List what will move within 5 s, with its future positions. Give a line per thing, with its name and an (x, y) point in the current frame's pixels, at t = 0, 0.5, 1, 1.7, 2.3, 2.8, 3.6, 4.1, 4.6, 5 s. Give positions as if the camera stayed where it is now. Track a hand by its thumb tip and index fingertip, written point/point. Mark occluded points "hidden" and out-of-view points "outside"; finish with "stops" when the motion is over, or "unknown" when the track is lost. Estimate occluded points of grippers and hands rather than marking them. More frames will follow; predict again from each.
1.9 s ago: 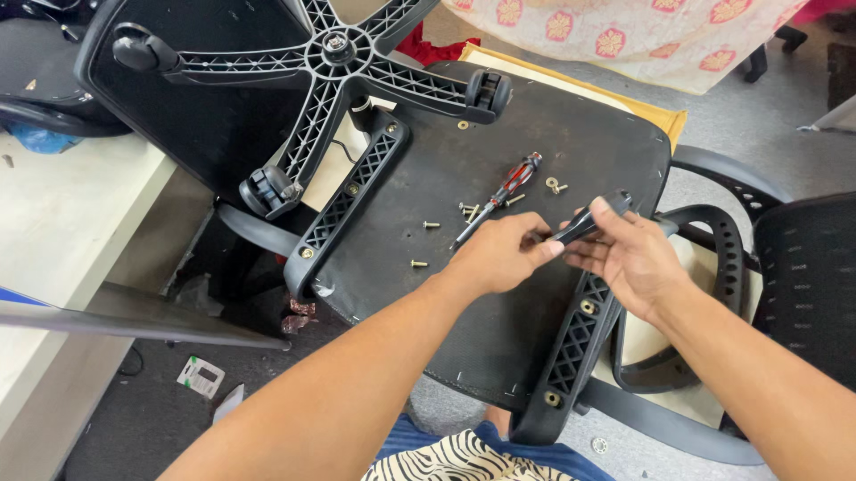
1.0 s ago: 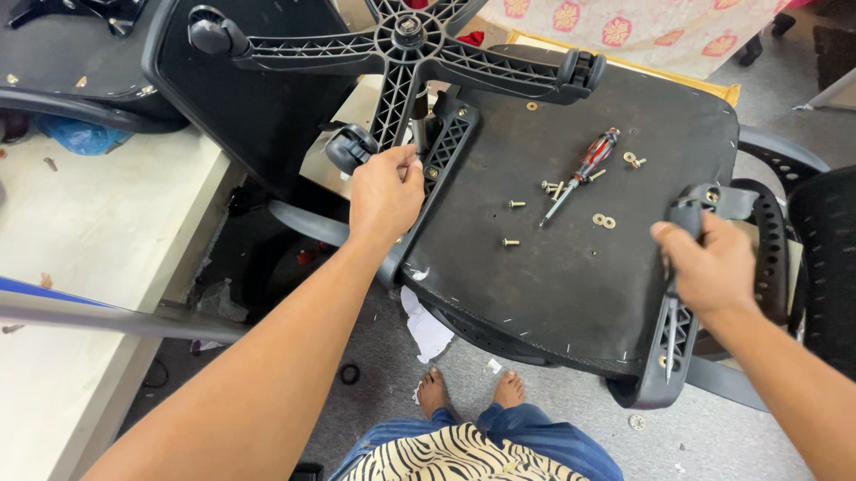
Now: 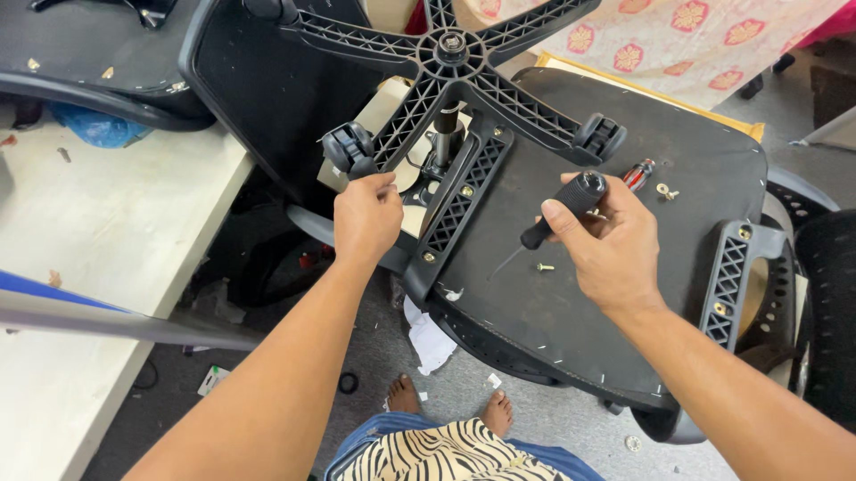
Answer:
black-handled screwdriver: (551, 222) (469, 211) (462, 207) (458, 203) (483, 212) (466, 210) (453, 221) (446, 218) (432, 211) (434, 219)
left hand: (391, 188)/(390, 174) (404, 235)/(401, 210) (428, 278)/(428, 213) (428, 280)/(429, 212) (430, 268)/(416, 226) (428, 271)/(420, 231) (430, 277)/(422, 230) (432, 278)/(423, 232) (428, 280)/(418, 238) (434, 289)/(416, 227)
right hand: (550, 209)/(562, 185) (470, 219)/(478, 173) (458, 220)/(464, 182) (452, 220)/(456, 181) (478, 221)/(495, 186) (461, 221)/(474, 187) (449, 230)/(462, 199) (437, 230)/(450, 202) (414, 231)/(424, 184) (414, 227)/(421, 215)

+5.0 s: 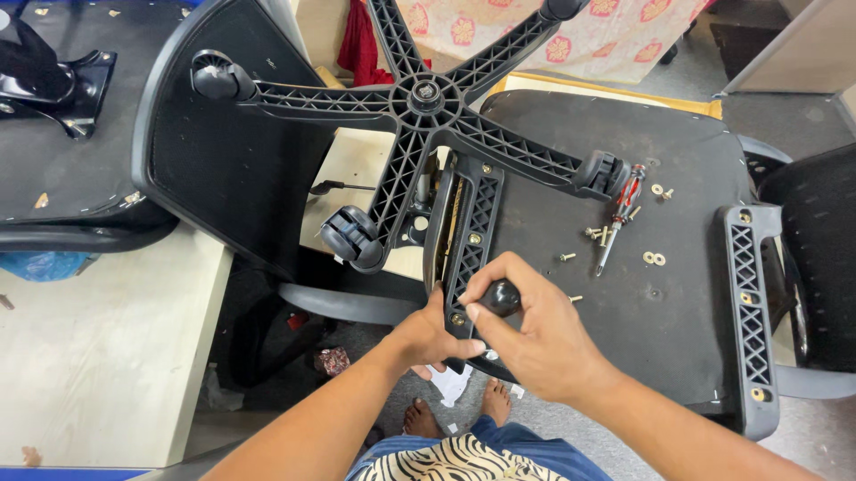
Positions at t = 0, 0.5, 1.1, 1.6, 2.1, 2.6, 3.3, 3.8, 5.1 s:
black-handled screwdriver: (495, 301) (478, 290) (496, 291) (480, 284) (485, 273) (481, 292) (469, 306) (463, 297) (482, 297)
left hand: (479, 349)/(435, 282) (471, 366)/(426, 273) (472, 359)/(439, 279) (473, 354)/(437, 286) (470, 352)/(438, 284) (461, 321)/(455, 316) (460, 319)/(456, 315) (466, 315)/(456, 310) (475, 324)/(466, 320)
right hand: (475, 313)/(478, 298) (465, 262)/(458, 289) (497, 251)/(487, 284) (451, 260)/(452, 290) (465, 254)/(489, 281) (451, 298)/(462, 288) (462, 332)/(464, 297) (455, 317)/(458, 289) (472, 313)/(492, 293)

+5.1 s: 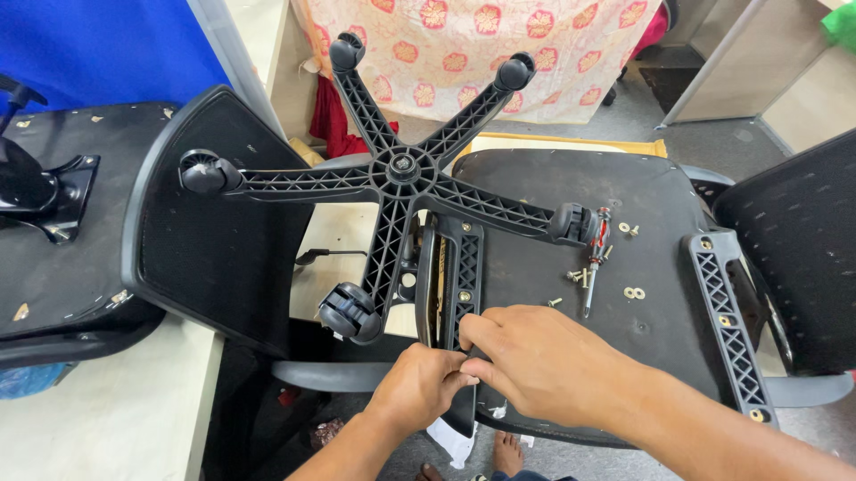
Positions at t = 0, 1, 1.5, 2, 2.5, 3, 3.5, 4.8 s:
black-handled screwdriver: (477, 355) (473, 344) (461, 340) (498, 321) (499, 335) (497, 336) (484, 338) (477, 345)
left hand: (473, 380)/(463, 376) (466, 370)/(463, 368) (463, 371)/(459, 368) (447, 399)/(450, 325) (446, 397)/(447, 325) (446, 398)/(449, 325) (447, 397)/(451, 329) (450, 397)/(455, 340)
right hand: (469, 374)/(487, 350) (460, 363)/(477, 330) (452, 361)/(462, 331) (494, 325)/(502, 295) (491, 341)/(503, 308) (479, 332)/(507, 318) (460, 352)/(485, 327) (443, 324)/(457, 372)

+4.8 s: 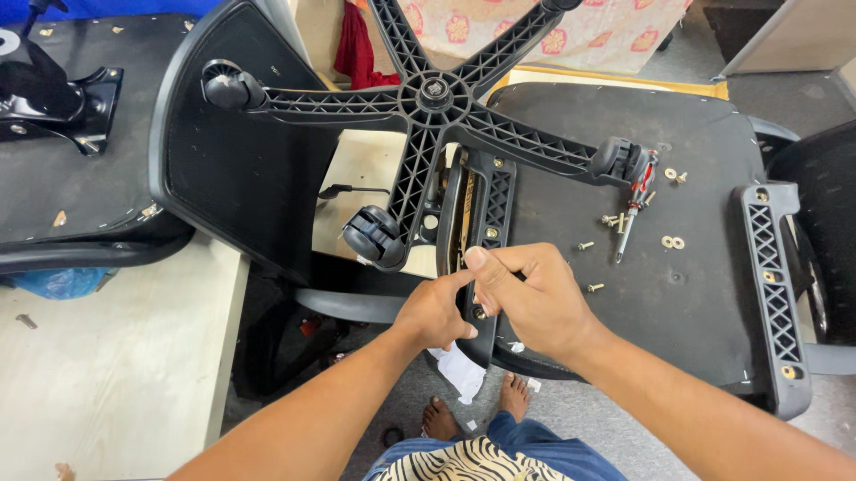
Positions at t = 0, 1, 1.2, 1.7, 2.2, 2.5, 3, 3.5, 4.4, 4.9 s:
black-handled screwdriver: (511, 278) (486, 289) (492, 289) (485, 290) (494, 281) (500, 275) (519, 267) (509, 283) (518, 258) (492, 262)
left hand: (473, 334)/(481, 280) (473, 306)/(458, 310) (481, 320)/(481, 310) (481, 317)/(464, 317) (476, 309)/(478, 308) (489, 311)/(477, 308) (498, 338)/(454, 277) (499, 347)/(456, 295) (487, 318)/(464, 295) (485, 309)/(474, 304)
right hand: (478, 254)/(487, 304) (449, 292)/(484, 273) (462, 299)/(502, 282) (472, 310)/(481, 283) (459, 304)/(499, 272) (469, 267)/(490, 266) (481, 248)/(494, 285) (469, 260)/(492, 296) (477, 246)/(499, 288) (464, 273)/(497, 252)

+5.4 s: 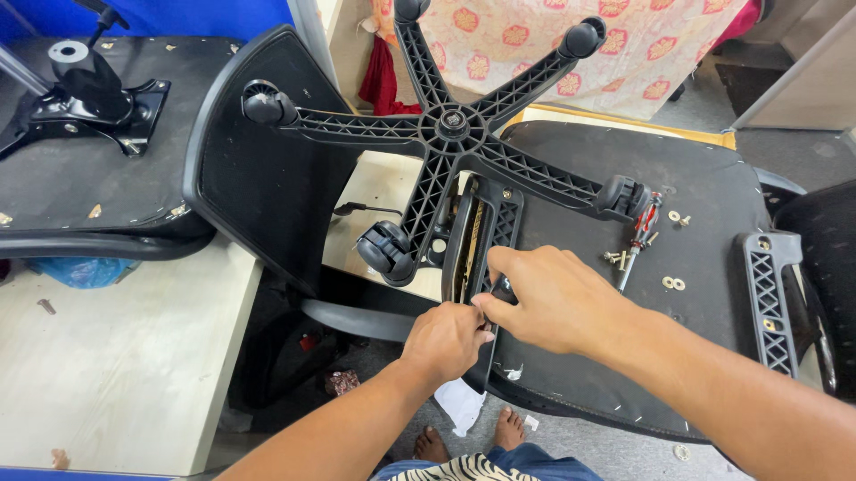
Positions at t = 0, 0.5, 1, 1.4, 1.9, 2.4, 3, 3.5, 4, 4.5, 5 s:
black-handled screwdriver: (500, 287) (496, 278) (493, 286) hidden hidden hidden (497, 307) (508, 297) (518, 306) (527, 296) (520, 306)
left hand: (489, 335)/(482, 326) (489, 334)/(482, 328) (482, 340)/(478, 327) (485, 346)/(484, 322) (480, 341)/(478, 332) (484, 342)/(482, 322) (476, 344)/(473, 337) (483, 352)/(479, 334) (485, 343)/(480, 326) (487, 346)/(484, 322) (481, 339)/(449, 299)
right hand: (479, 307)/(496, 283) (475, 297)/(503, 271) (474, 301)/(502, 282) (486, 336)/(482, 307) (488, 322)/(490, 286) (486, 330)/(486, 310) (505, 324)/(492, 299) (505, 312)/(507, 287) (527, 334)/(509, 296) (526, 307)/(521, 275) (533, 326)/(516, 296)

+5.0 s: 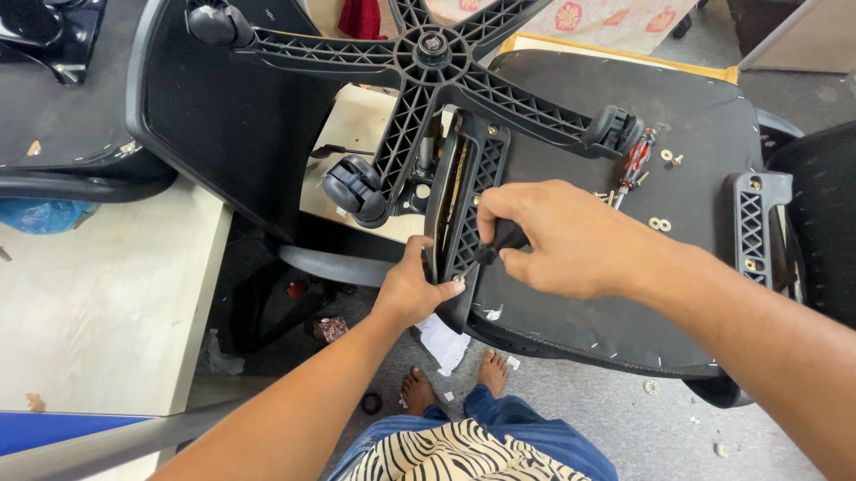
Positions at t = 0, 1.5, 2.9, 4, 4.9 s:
black-handled screwdriver: (498, 243) (512, 247) (502, 254) (481, 252) (492, 237)
left hand: (461, 284)/(430, 243) (479, 298)/(459, 286) (479, 302)/(478, 289) stops
right hand: (510, 263)/(494, 234) (495, 240)/(528, 240) (490, 264)/(503, 247) (472, 260)/(470, 244) (486, 245)/(489, 218)

